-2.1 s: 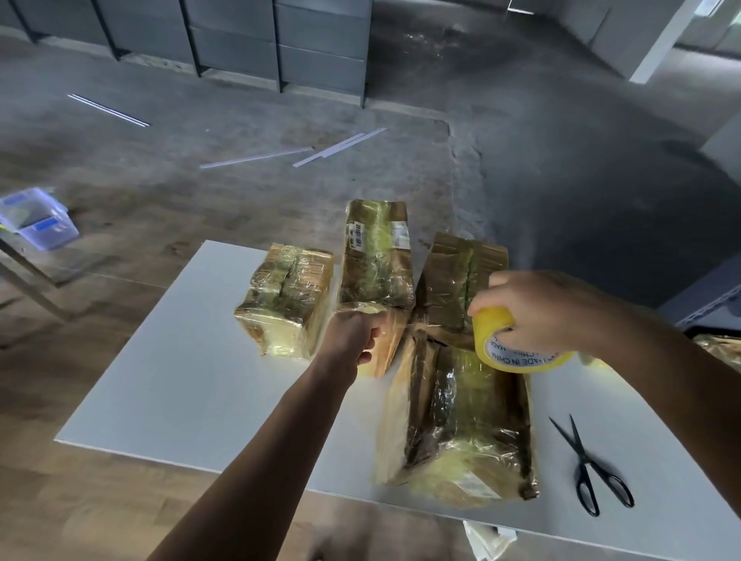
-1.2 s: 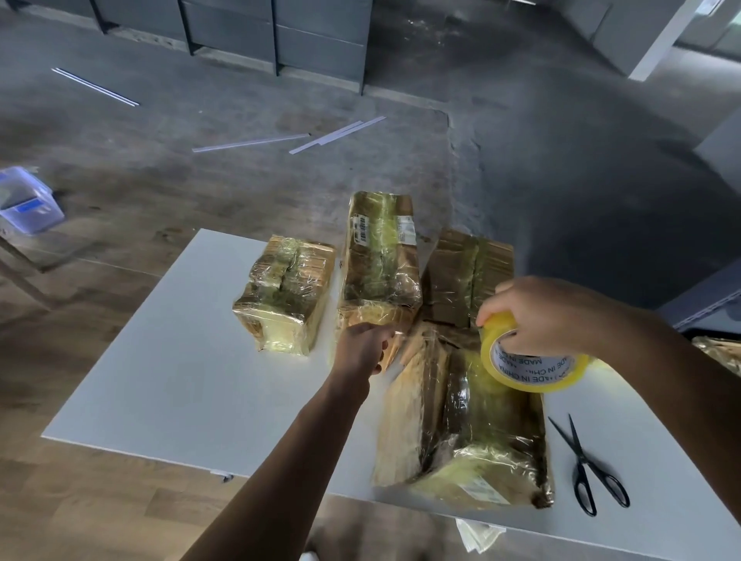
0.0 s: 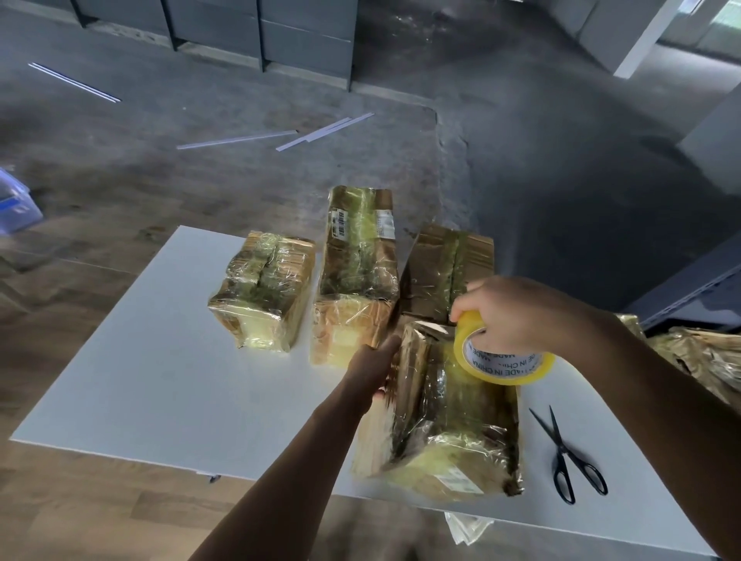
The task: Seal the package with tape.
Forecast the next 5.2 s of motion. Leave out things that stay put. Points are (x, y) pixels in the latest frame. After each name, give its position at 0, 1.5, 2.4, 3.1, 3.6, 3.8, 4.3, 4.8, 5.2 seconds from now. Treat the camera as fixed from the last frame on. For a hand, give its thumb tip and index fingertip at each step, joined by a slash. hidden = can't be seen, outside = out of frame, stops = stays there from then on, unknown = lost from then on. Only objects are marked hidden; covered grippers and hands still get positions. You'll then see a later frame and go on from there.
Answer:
tape-wrapped cardboard box: (442, 411) (460, 423) (459, 423) (475, 426) (474, 427) (474, 427) (472, 422) (503, 419) (469, 413)
yellow tape roll: (502, 350) (559, 365) (584, 363) (588, 374) (563, 381) (561, 379) (546, 382) (545, 345) (492, 356)
left hand: (400, 336)/(393, 355) (434, 329)/(437, 328) (462, 351)/(467, 335) (509, 353)/(484, 348) (503, 349)/(486, 354) (501, 349)/(495, 347) (510, 345)/(489, 354) (446, 332)/(440, 340) (426, 314)/(425, 324)
right hand: (468, 329)/(445, 315) (541, 348)/(500, 331) (568, 358)/(552, 340) (566, 363)/(532, 339) (548, 371)/(516, 346) (548, 367)/(517, 345) (541, 387)/(539, 352) (539, 361)/(512, 324) (496, 358)/(458, 337)

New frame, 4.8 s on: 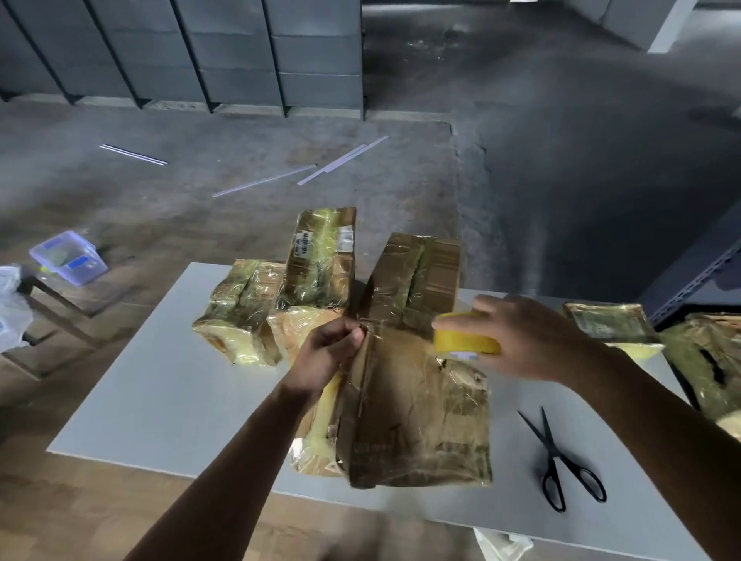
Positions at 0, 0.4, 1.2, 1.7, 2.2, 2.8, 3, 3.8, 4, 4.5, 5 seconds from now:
tape-wrapped cardboard box: (399, 407) (383, 405) (396, 427) (396, 432) (400, 436) (402, 435) (399, 435) (394, 433) (395, 432) (389, 434) (422, 412)
yellow tape roll: (467, 337) (428, 353) (455, 359) (492, 378) (490, 382) (519, 391) (519, 403) (513, 422) (513, 425) (506, 427) (483, 352)
left hand: (367, 331)/(367, 339) (353, 316)/(363, 326) (338, 350)/(339, 359) (339, 357)/(338, 366) (398, 378)/(403, 357) (397, 381)/(401, 354) (394, 382)/(400, 356) (454, 379)/(442, 378) (468, 384)/(456, 386) (479, 382)/(456, 399) (427, 333)/(424, 350)
right hand: (466, 353)/(430, 318) (432, 354)/(395, 336) (450, 363)/(410, 337) (466, 377)/(432, 349) (469, 373)/(431, 354) (501, 389)/(471, 363) (508, 399)/(474, 371) (494, 417)/(476, 392) (496, 414)/(477, 392) (501, 424)/(478, 397) (479, 354)/(453, 313)

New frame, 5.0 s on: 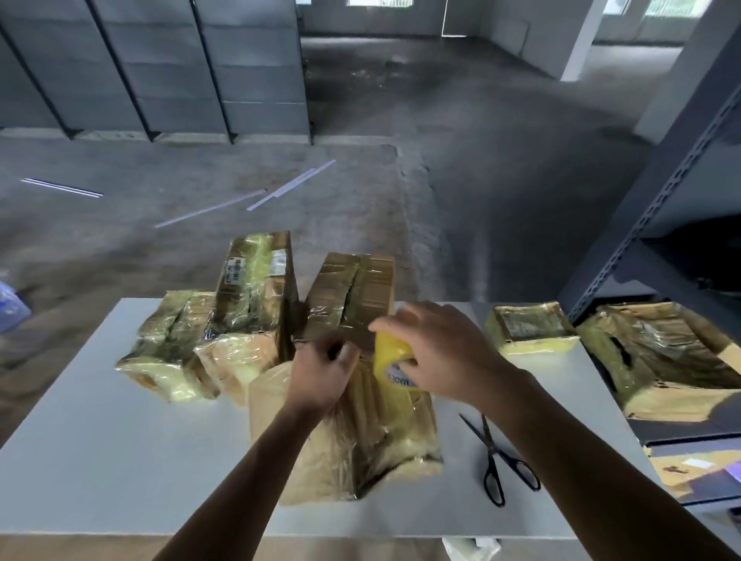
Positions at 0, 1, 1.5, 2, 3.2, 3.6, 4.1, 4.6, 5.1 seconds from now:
tape-wrapped cardboard box: (347, 426) (305, 423) (299, 434) (286, 433) (274, 445) (249, 454) (255, 455) (284, 460) (339, 461)
yellow tape roll: (399, 360) (383, 356) (398, 370) (373, 384) (362, 383) (317, 397) (312, 381) (349, 384) (408, 405)
left hand: (349, 347)/(347, 364) (278, 349)/(262, 366) (270, 366)/(263, 376) (294, 367)/(309, 355) (251, 359)/(244, 382) (210, 370)/(205, 392) (232, 368)/(219, 369) (239, 380)/(228, 383) (292, 381)/(284, 384)
right hand: (397, 362)/(370, 326) (392, 363)/(366, 326) (400, 359)/(360, 344) (367, 376)/(336, 349) (357, 400)/(321, 375) (331, 420)/(298, 369) (330, 403)/(281, 354) (358, 402)/(326, 355) (395, 402)/(369, 367)

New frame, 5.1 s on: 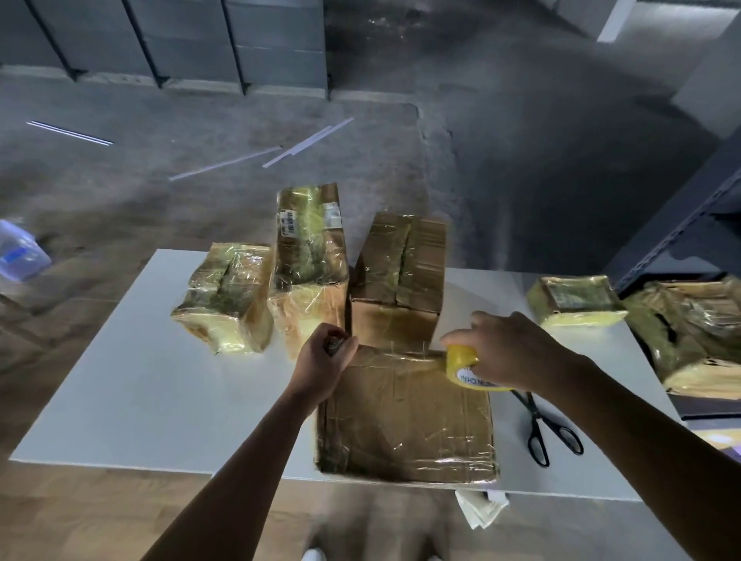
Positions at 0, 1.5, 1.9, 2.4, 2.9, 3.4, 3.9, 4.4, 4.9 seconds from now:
tape-wrapped cardboard box: (405, 416) (398, 421) (400, 422) (397, 425) (401, 421) (423, 416) (362, 411) (340, 415) (341, 412)
yellow tape roll: (477, 368) (527, 370) (518, 394) (498, 405) (494, 404) (500, 350) (480, 363) (467, 403) (481, 402)
left hand: (355, 338)/(348, 341) (366, 354)/(366, 351) (371, 353)/(369, 354) (434, 374)/(429, 360) (480, 370)/(455, 379) (442, 325)/(419, 346) (420, 330)/(394, 340) (428, 367)/(409, 357) (472, 381)/(469, 364)
right hand: (462, 364)/(436, 328) (496, 369)/(466, 331) (490, 386)/(463, 350) (482, 393)/(462, 361) (492, 398)/(470, 349) (511, 351)/(496, 315) (484, 377)/(454, 348) (467, 409)/(471, 377) (486, 407)/(487, 370)

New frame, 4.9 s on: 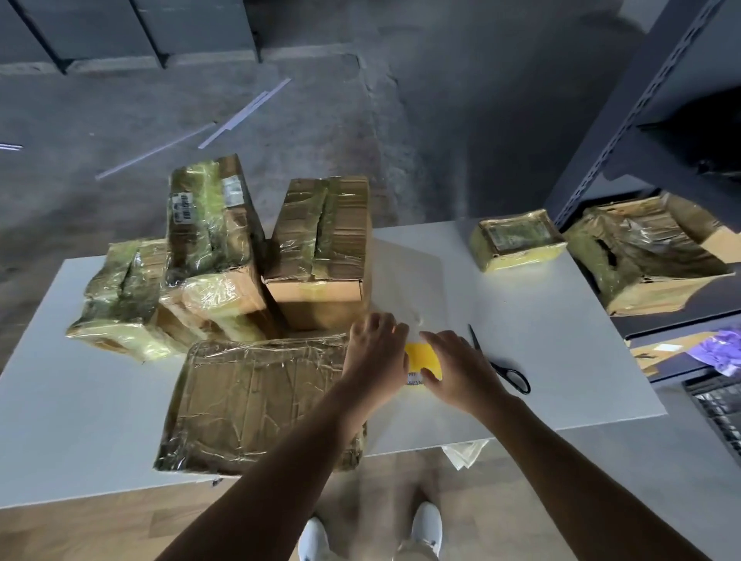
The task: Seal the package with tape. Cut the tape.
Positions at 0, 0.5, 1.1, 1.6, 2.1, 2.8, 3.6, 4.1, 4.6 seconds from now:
yellow tape roll: (421, 362) (403, 363) (403, 363) (403, 363) (403, 363) (403, 363) (403, 363) (403, 363) (443, 336)
black-handled scissors: (492, 365) (496, 364) (497, 342) (417, 373) (379, 419) (355, 412) (363, 405) (409, 383) (478, 353)
left hand: (402, 345)/(401, 327) (469, 361)/(475, 351) (482, 358)/(466, 359) (403, 328)/(392, 338) (358, 353)/(347, 338) (357, 356)/(340, 346) stops
right hand: (422, 368)/(422, 330) (492, 370)/(497, 359) (491, 358)/(494, 352) (407, 376)/(407, 381) (376, 408)/(378, 426) (358, 396)/(353, 421) (359, 407)/(372, 441) (403, 380)/(402, 398) (462, 345)/(461, 360)

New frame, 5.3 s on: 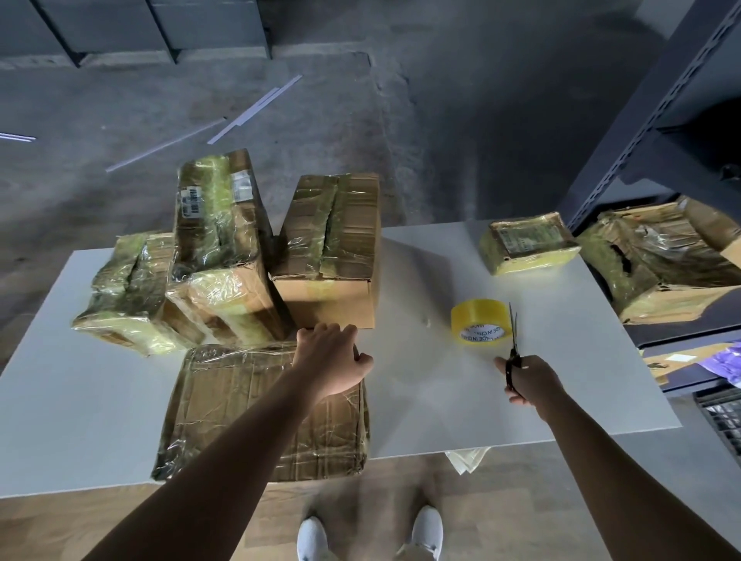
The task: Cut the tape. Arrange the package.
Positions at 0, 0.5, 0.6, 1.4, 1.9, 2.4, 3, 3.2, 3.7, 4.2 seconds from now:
tape-wrapped cardboard box: (264, 413) (270, 414) (278, 412) (321, 402) (329, 399) (331, 382) (301, 384) (307, 383) (303, 347) (302, 281)
yellow tape roll: (480, 323) (487, 324) (491, 326) (495, 338) stops
black-handled scissors: (513, 352) (510, 378) (509, 379) (502, 380) (488, 391) (440, 417) stops
left hand: (369, 353)/(350, 342) (371, 351)/(353, 347) (372, 344)/(356, 339) (401, 335)/(387, 333) (399, 328)/(391, 326) (336, 278)/(335, 291) (284, 271)/(293, 270) (308, 278)/(308, 257) (255, 324)/(257, 336) (251, 253)/(249, 276)
right hand: (495, 359)/(503, 374) (486, 383)/(501, 377) (486, 383)/(501, 378) (493, 380)/(505, 372) (491, 364)/(482, 365) (403, 297)/(399, 290) (299, 305)/(310, 312) (309, 300)/(315, 294) (387, 257)/(372, 268) (491, 162)/(447, 198)

